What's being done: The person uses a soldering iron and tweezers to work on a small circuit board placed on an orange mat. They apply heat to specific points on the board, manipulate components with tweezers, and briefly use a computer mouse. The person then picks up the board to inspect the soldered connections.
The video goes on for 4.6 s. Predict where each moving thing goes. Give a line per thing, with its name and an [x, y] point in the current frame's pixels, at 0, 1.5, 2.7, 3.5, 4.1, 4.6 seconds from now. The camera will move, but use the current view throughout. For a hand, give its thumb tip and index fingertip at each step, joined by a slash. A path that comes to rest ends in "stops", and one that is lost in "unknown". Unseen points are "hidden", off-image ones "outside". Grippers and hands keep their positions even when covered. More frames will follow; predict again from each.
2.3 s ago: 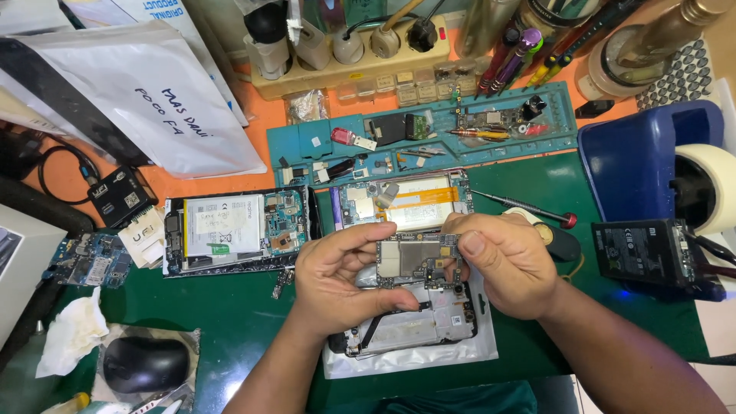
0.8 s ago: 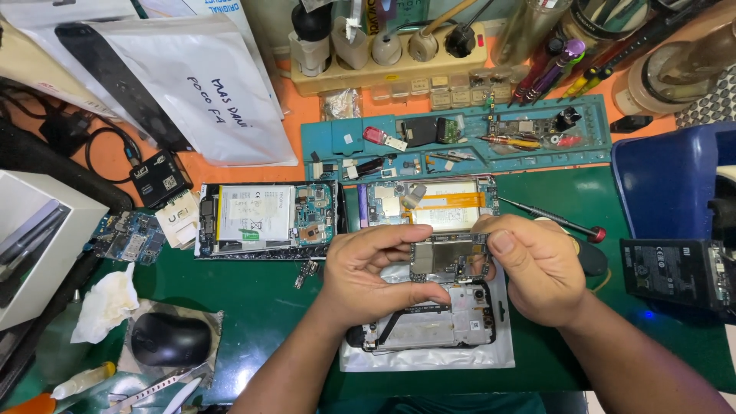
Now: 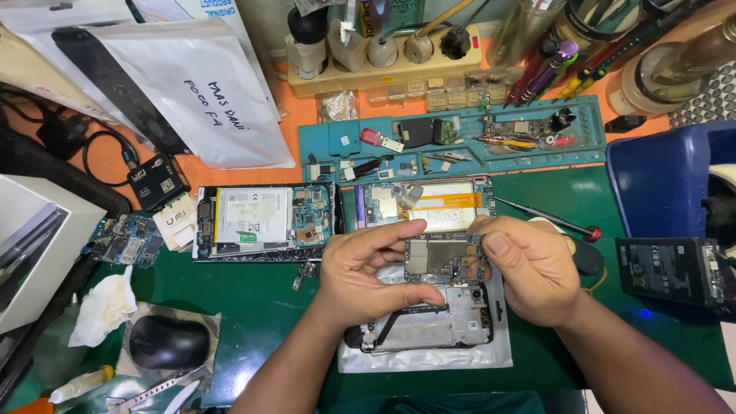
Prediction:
small phone circuit board: [444, 258] [431, 246] [506, 233] [531, 186] [477, 203] [471, 211]
silver phone chassis with black flex cable: [421, 319] [421, 319] [426, 336] [397, 233] [421, 249] [425, 260]
left hand: [432, 301]/[416, 226] [415, 267]/[433, 287] outside/[421, 340] [399, 276]/[389, 205] [395, 238]/[412, 227] [419, 257]/[428, 229]
right hand: [490, 228]/[473, 267] [459, 250]/[474, 181] [491, 242]/[502, 233] [536, 209]/[547, 174] [508, 215]/[510, 188] [497, 222]/[504, 186]

